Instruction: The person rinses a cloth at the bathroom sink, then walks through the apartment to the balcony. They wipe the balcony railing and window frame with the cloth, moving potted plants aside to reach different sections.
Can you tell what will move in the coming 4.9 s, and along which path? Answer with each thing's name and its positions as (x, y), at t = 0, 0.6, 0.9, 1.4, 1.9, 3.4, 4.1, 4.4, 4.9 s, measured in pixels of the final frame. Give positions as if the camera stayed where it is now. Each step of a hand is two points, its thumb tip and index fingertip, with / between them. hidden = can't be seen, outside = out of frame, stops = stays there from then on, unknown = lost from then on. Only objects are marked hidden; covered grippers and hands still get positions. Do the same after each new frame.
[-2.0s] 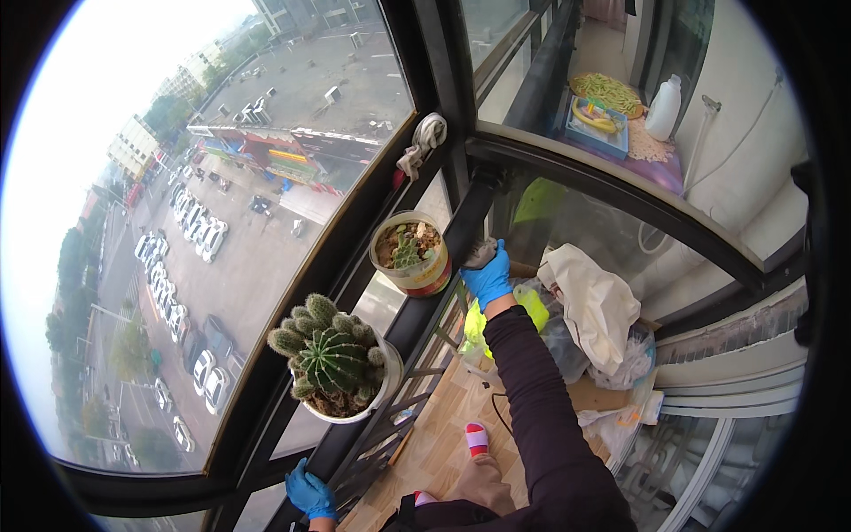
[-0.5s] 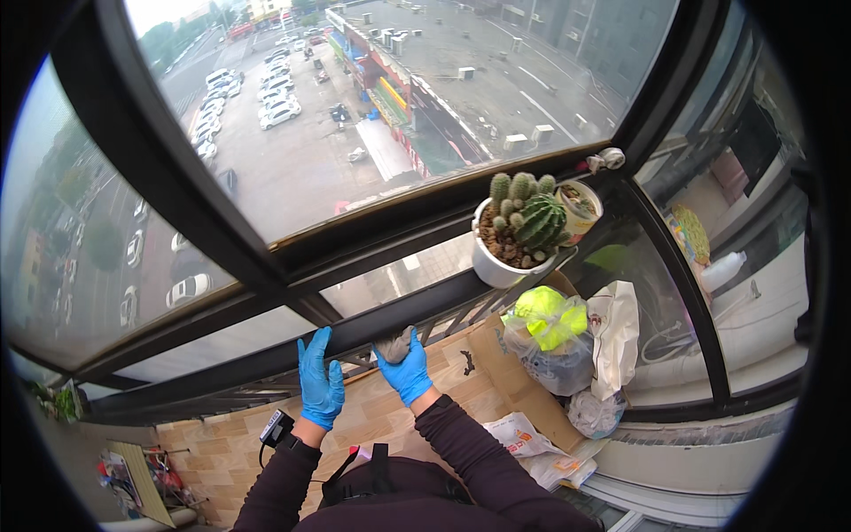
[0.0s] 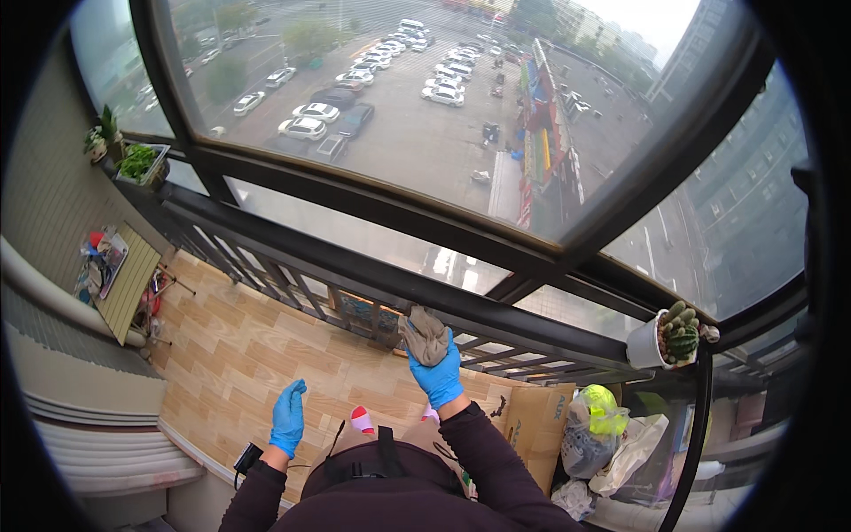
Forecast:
gray-brown cleaning cloth: (424, 334) (392, 266) (308, 246) (210, 209) (196, 208) (206, 195) (175, 179) (158, 173) (155, 174)
clear plastic tray of leafy greens: (141, 164) (141, 164) (141, 164) (141, 164) (141, 164) (137, 168) (96, 173) (85, 185) (85, 183)
left hand: (299, 393)/(301, 381) (255, 407)/(261, 401) (239, 371)/(246, 366) (170, 323)/(184, 319) (126, 217)/(139, 215) (140, 199)/(146, 193) (96, 207)/(109, 201) (82, 220)/(93, 216) (81, 217)/(93, 212)
right hand: (451, 326)/(430, 314) (381, 272)/(397, 248) (297, 256)/(314, 225) (204, 225)/(216, 190) (194, 218)/(198, 183) (200, 221)/(205, 189) (168, 197)/(172, 177) (140, 196)/(150, 168) (148, 194)/(153, 169)

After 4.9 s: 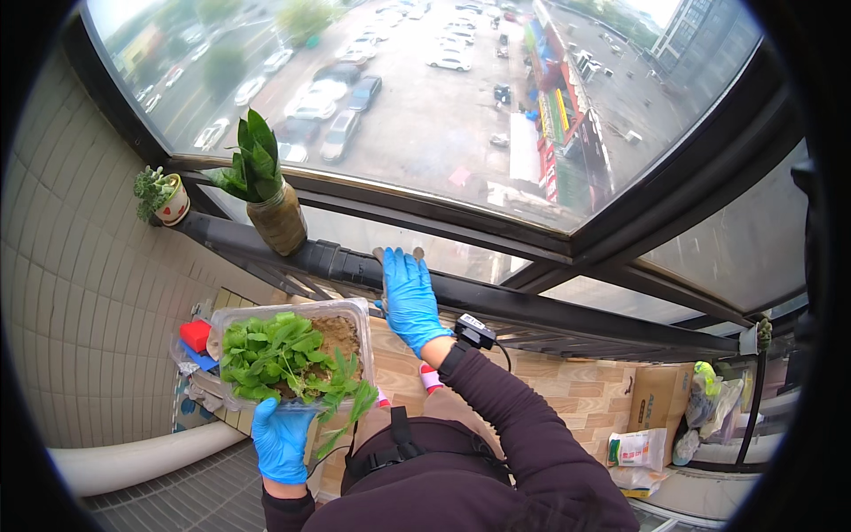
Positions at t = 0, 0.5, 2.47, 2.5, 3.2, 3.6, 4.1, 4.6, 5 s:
gray-brown cleaning cloth: (398, 258) (549, 294) (421, 209) (404, 205) (546, 241) (553, 295) (598, 338) (606, 332) (623, 355)
clear plastic tray of leafy greens: (293, 355) (420, 307) (321, 356) (319, 357) (353, 330) (445, 307) (488, 292) (487, 282) (488, 283)
left hand: (274, 402)/(273, 364) (378, 347)/(383, 314) (301, 401)/(300, 365) (299, 402)/(297, 366) (321, 372)/(326, 332) (397, 337)/(409, 311) (445, 318)/(452, 300) (451, 309)/(451, 296) (456, 308)/(454, 297)
right hand: (385, 293)/(391, 250) (529, 331)/(546, 289) (414, 244)/(413, 208) (399, 240)/(396, 204) (535, 269)/(538, 240) (556, 312)/(557, 292) (611, 350)/(609, 338) (618, 345)/(620, 341) (637, 370)/(629, 352)

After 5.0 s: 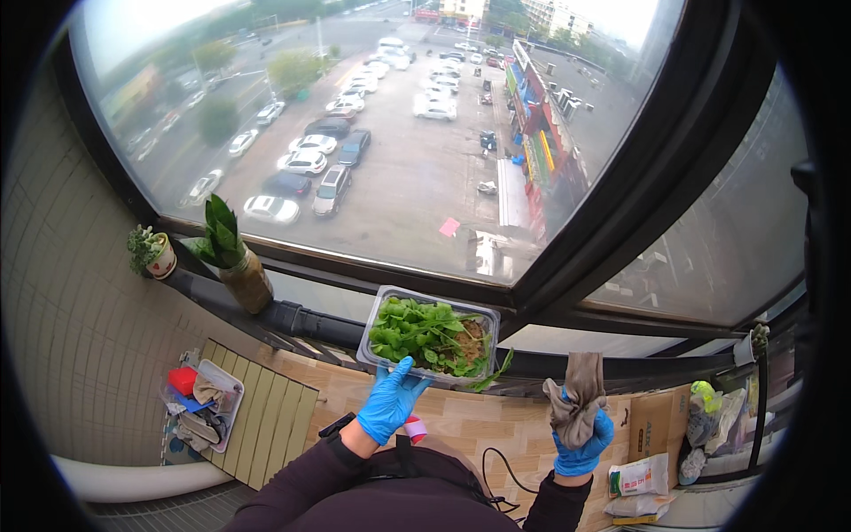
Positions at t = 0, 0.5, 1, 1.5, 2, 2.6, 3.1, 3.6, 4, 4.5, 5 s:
gray-brown cleaning cloth: (576, 398) (316, 400) (226, 375) (252, 353) (312, 285) (275, 255) (194, 235) (252, 245) (274, 300) (201, 281) (263, 300)
snake plant in a jar: (237, 265) (237, 265) (237, 265) (237, 265) (243, 260) (195, 288) (148, 319) (148, 322) (150, 332) (138, 354) (144, 341)
left hand: (405, 361)/(405, 351) (286, 390)/(320, 372) (210, 380)/(231, 359) (223, 353)/(251, 341) (282, 297)/(243, 268) (240, 321)/(214, 301) (190, 346)/(167, 335) (191, 350)/(167, 336) (198, 362)/(167, 341) (182, 380)/(157, 366) (189, 371)/(160, 351)
right hand: (593, 411)/(582, 394) (339, 415)/(327, 387) (224, 391)/(224, 347) (254, 374)/(254, 335) (316, 300)/(319, 285) (287, 280)/(276, 254) (201, 254)/(196, 237) (265, 269)/(256, 242) (288, 321)/(280, 295) (201, 296)/(202, 277) (274, 321)/(270, 296)

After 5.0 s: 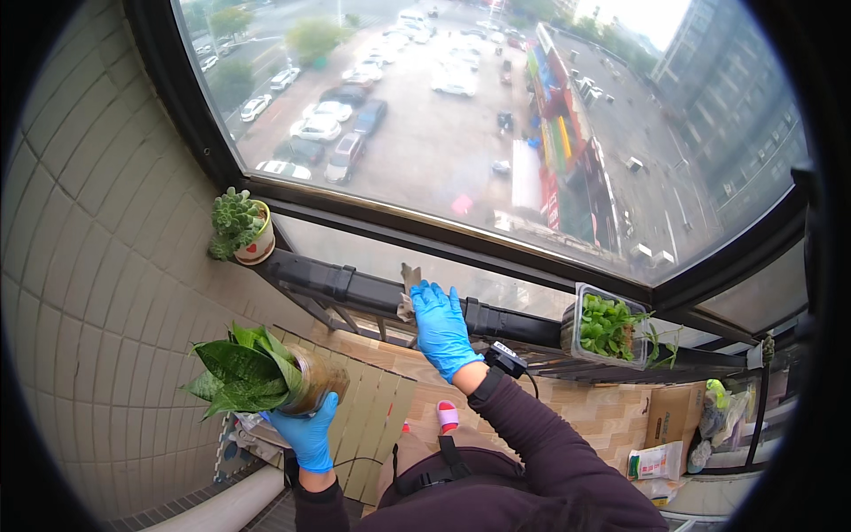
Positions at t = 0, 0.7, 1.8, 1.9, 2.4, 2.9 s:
gray-brown cleaning cloth: (410, 291) (468, 309) (348, 305) (380, 310) (301, 283) (423, 312)
snake plant in a jar: (281, 376) (300, 375) (299, 378) (296, 381) (270, 397) (282, 385)
left hand: (332, 396)/(267, 370) (348, 398)/(276, 366) (345, 402)/(279, 373) (345, 402)/(281, 374) (325, 414)/(266, 390) (335, 402)/(279, 379)
right hand: (425, 317)/(419, 287) (410, 307)/(426, 274) (369, 296)/(370, 267) (391, 302)/(396, 275) (326, 273)/(323, 255) (441, 314)/(439, 286)

